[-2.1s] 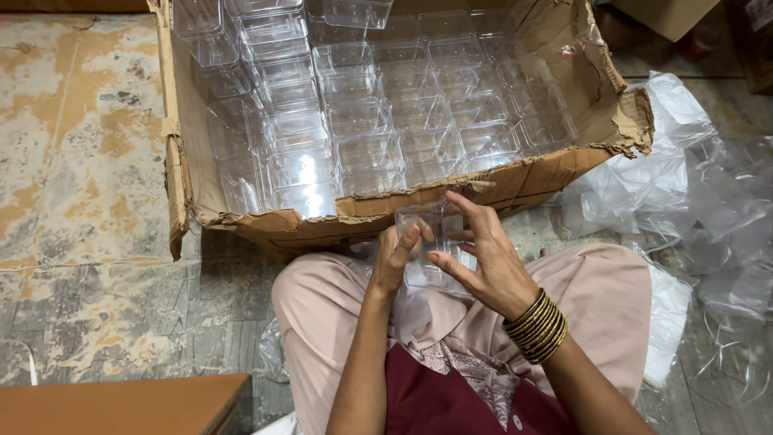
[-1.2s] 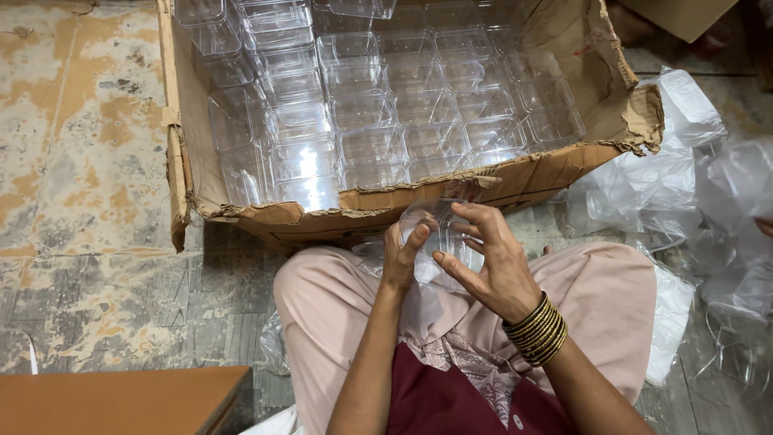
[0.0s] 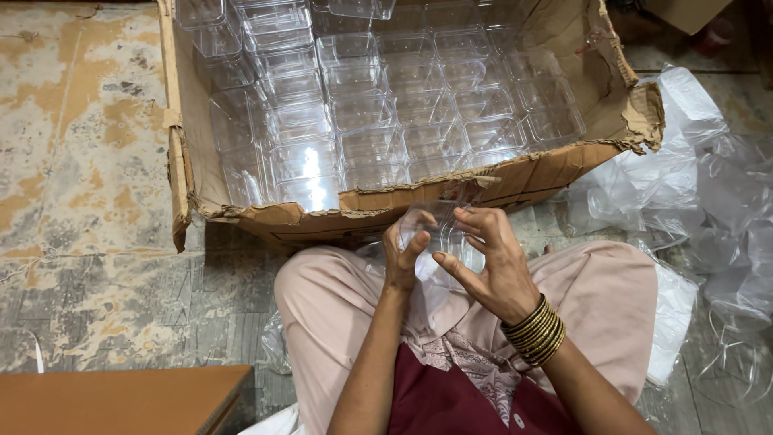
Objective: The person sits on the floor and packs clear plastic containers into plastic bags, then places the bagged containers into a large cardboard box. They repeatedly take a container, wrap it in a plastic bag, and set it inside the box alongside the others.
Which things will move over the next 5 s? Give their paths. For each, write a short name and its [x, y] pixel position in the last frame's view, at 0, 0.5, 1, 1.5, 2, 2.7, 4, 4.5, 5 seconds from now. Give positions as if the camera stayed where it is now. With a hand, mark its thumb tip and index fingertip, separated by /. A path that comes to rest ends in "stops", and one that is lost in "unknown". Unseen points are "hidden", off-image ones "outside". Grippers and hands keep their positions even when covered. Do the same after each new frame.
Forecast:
clear plastic container: [425, 227] [423, 228] [420, 228] [423, 228] [419, 229] [447, 116] stops
clear plastic container: [455, 233] [460, 235] [454, 231] [459, 235] [455, 234] [475, 91] hidden outside [564, 234]
clear plastic container: [360, 6] [360, 6] hidden hidden hidden hidden hidden [405, 2] [504, 244]
bunch of thin plastic bags: [425, 296] [426, 293] [423, 292] [426, 292] [427, 293] [412, 289] [387, 277] [383, 276] [401, 310]
left hand: [424, 236]/[431, 226] [429, 244]/[430, 224] [425, 244]/[426, 225] [424, 240]/[428, 221] [418, 243]/[425, 226] [435, 240]/[448, 222] [420, 267]/[436, 254] [409, 249]/[433, 242] [436, 261]/[443, 255]
right hand: [437, 259]/[459, 212] [440, 267]/[458, 215] [437, 268]/[453, 215] [441, 262]/[458, 213] [438, 266]/[451, 217] [474, 146]/[515, 85] [361, 45]/[371, 26] [423, 33]/outside [515, 274]/[543, 208]

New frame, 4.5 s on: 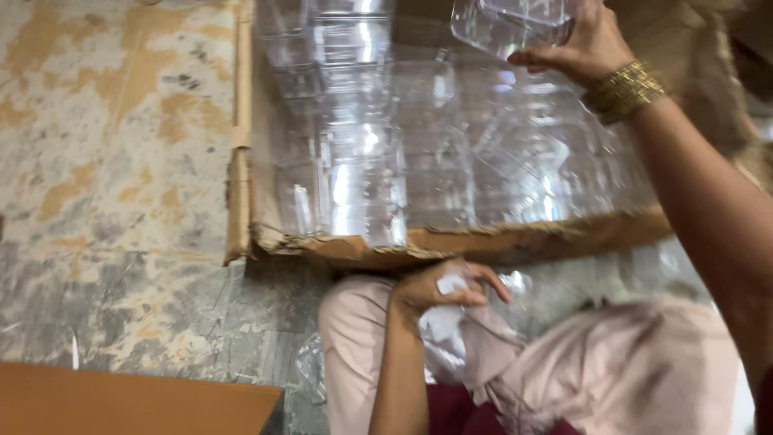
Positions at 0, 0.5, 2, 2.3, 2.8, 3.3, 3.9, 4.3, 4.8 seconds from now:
clear plastic container: [537, 14] [684, 328] outside outside outside outside outside [682, 383] [661, 369]
clear plastic container: [498, 24] [582, 305] [639, 321] stops
bunch of thin plastic bags: [444, 329] [443, 350] [571, 381] [576, 387] [571, 387] [568, 397] [535, 373] [490, 352] [487, 353]
thin translucent plastic bag: hidden hidden hidden hidden hidden hidden [575, 356] [542, 342] [519, 314]
left hand: [479, 305]/[503, 297] [487, 303]/[493, 294] [552, 319]/[563, 310] [583, 344]/[577, 331] [584, 344]/[573, 327] [567, 344]/[558, 335] [540, 337]/[547, 309] [506, 300]/[500, 302] [495, 308]/[496, 291]
right hand: [515, 60]/[544, 12] [582, 335]/[623, 266] [593, 363]/[605, 324] [618, 339]/[612, 344] [609, 347]/[595, 350] [622, 354]/[604, 348] [619, 343]/[619, 303] [590, 333]/[573, 306] [583, 337]/[579, 335]

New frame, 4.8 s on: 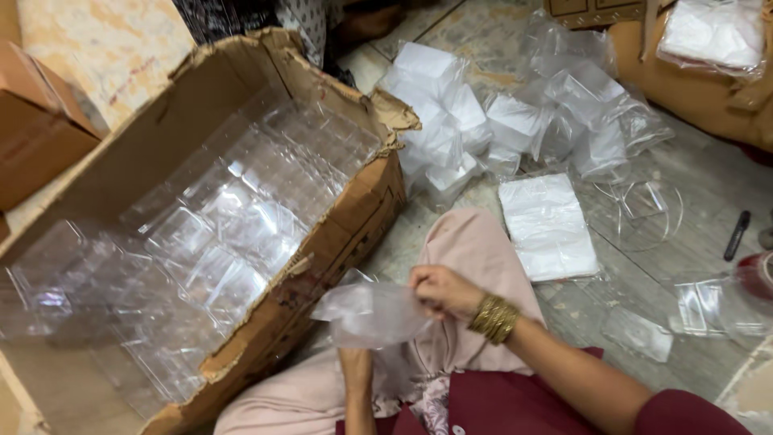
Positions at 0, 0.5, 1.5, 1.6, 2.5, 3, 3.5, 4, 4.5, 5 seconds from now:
clear plastic container: [374, 314] [477, 105] hidden hidden hidden hidden hidden hidden hidden hidden
clear plastic container: [328, 305] [328, 305] [328, 305] [328, 305] [328, 305] [328, 305] [328, 305] [353, 300] [354, 314] [367, 297]
bunch of thin plastic bags: [384, 356] [364, 325] [379, 339] [379, 338] [376, 345] [385, 348] [386, 345] [386, 370] [372, 372] [382, 364]
thin translucent plastic bag: [372, 314] [473, 109] hidden hidden hidden hidden hidden hidden hidden hidden
left hand: [360, 322]/[356, 308] [334, 320]/[346, 303] [358, 309]/[356, 301] [358, 310]/[355, 302] [360, 315]/[355, 310] [367, 315]/[361, 315] [362, 319]/[358, 310] [362, 340]/[366, 339] [349, 342]/[349, 338] [359, 342]/[361, 339]
right hand: [416, 291]/[413, 291] [498, 112]/[495, 112] [372, 303]/[378, 304] [372, 302]/[381, 307] [378, 307]/[379, 306] [375, 308]/[376, 308] [379, 300]/[381, 305] [388, 304]/[371, 281] [366, 331]/[337, 291] [389, 290]/[383, 293]

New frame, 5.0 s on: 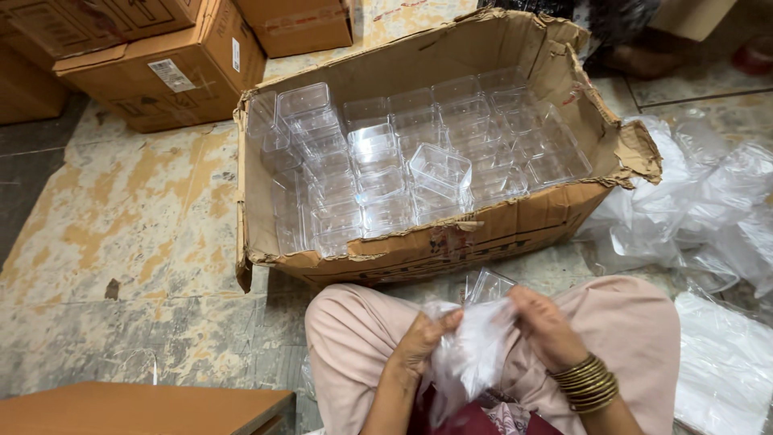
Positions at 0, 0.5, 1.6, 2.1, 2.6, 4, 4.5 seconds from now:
clear plastic container: [489, 290] [493, 293] [473, 302] [455, 324] [712, 210] hidden hidden
bunch of thin plastic bags: [469, 350] [469, 350] [452, 339] [441, 360] [444, 345] [466, 337] [470, 332]
thin translucent plastic bag: hidden [489, 332] [471, 314] [456, 324] [710, 212] hidden hidden
left hand: [466, 318]/[466, 317] [468, 314]/[466, 304] [451, 279]/[443, 280] [456, 304]/[460, 292] [445, 306]/[456, 295] [470, 293]/[466, 295] [465, 286]/[470, 282]
right hand: [515, 299]/[505, 297] [523, 307]/[516, 280] [497, 295]/[488, 279] [514, 309]/[514, 315] [722, 247]/[723, 245] [488, 298]/[487, 303] [494, 292]/[489, 298]

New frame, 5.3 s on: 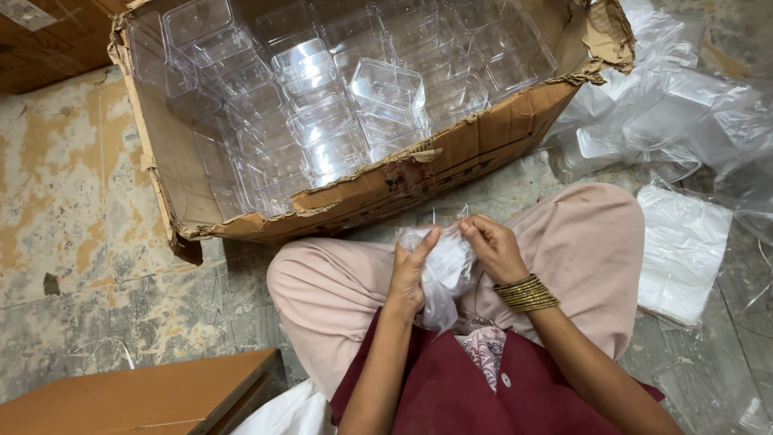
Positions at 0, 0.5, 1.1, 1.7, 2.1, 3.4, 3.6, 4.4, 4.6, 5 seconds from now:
clear plastic container: [447, 220] [452, 220] [446, 223] [443, 225] [437, 226] [423, 231] [422, 228] [626, 187] [770, 122] [740, 117]
bunch of thin plastic bags: [441, 268] [432, 286] [430, 268] [427, 264] [425, 269] [410, 285] [410, 286] [395, 270] [389, 282] [395, 285]
thin translucent plastic bag: hidden [447, 235] [441, 228] [438, 231] [431, 231] [410, 239] [413, 237] [626, 187] [762, 124] [731, 124]
left hand: [435, 238]/[434, 232] [438, 233]/[433, 213] [426, 217]/[419, 217] [424, 202]/[420, 212] [416, 207]/[415, 215] [418, 228]/[420, 220] [420, 229]/[421, 218] [394, 245]/[398, 224] stops
right hand: [464, 224]/[458, 233] [469, 207]/[464, 190] [451, 203]/[453, 186] [462, 218]/[454, 201] [461, 212]/[453, 200] [454, 209]/[452, 215] [453, 212]/[457, 216] [681, 149]/[668, 150] [710, 106]/[698, 113] [608, 194]/[677, 164]

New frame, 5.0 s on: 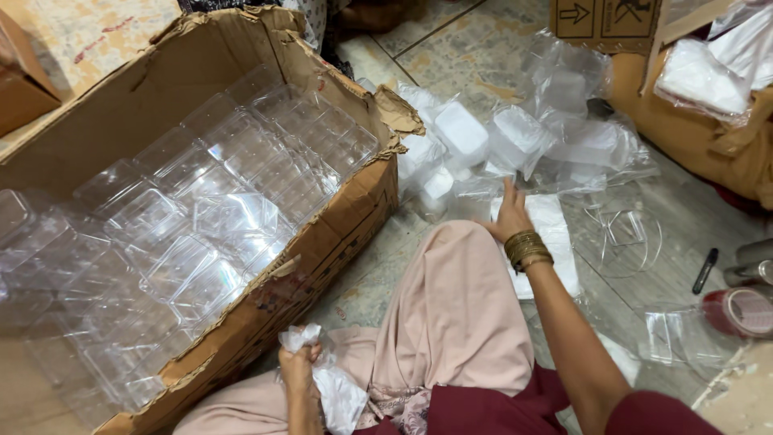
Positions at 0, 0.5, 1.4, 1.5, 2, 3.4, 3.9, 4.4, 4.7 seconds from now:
clear plastic container: [7, 217] [7, 217] [7, 217] [7, 217] [7, 217] [54, 218] [334, 261] [360, 298] [380, 279]
bunch of thin plastic bags: [333, 387] [344, 380] [370, 360] [371, 357] [362, 361] [306, 343] [323, 389] [359, 401] [372, 379]
left hand: [310, 346]/[310, 328] [326, 334]/[326, 323] [359, 310]/[363, 302] [360, 309]/[365, 300] [364, 303]/[368, 301] [275, 315]/[293, 318] [268, 330]/[300, 319] [349, 313]/[347, 333] [358, 301]/[352, 325]
right hand: [469, 217]/[502, 176] [433, 164]/[446, 144] [285, 144]/[312, 81] [292, 147]/[310, 82] [295, 150]/[306, 104] [138, 255]/[97, 194] [372, 279]/[334, 227] [390, 292]/[372, 269] [415, 264]/[405, 249]

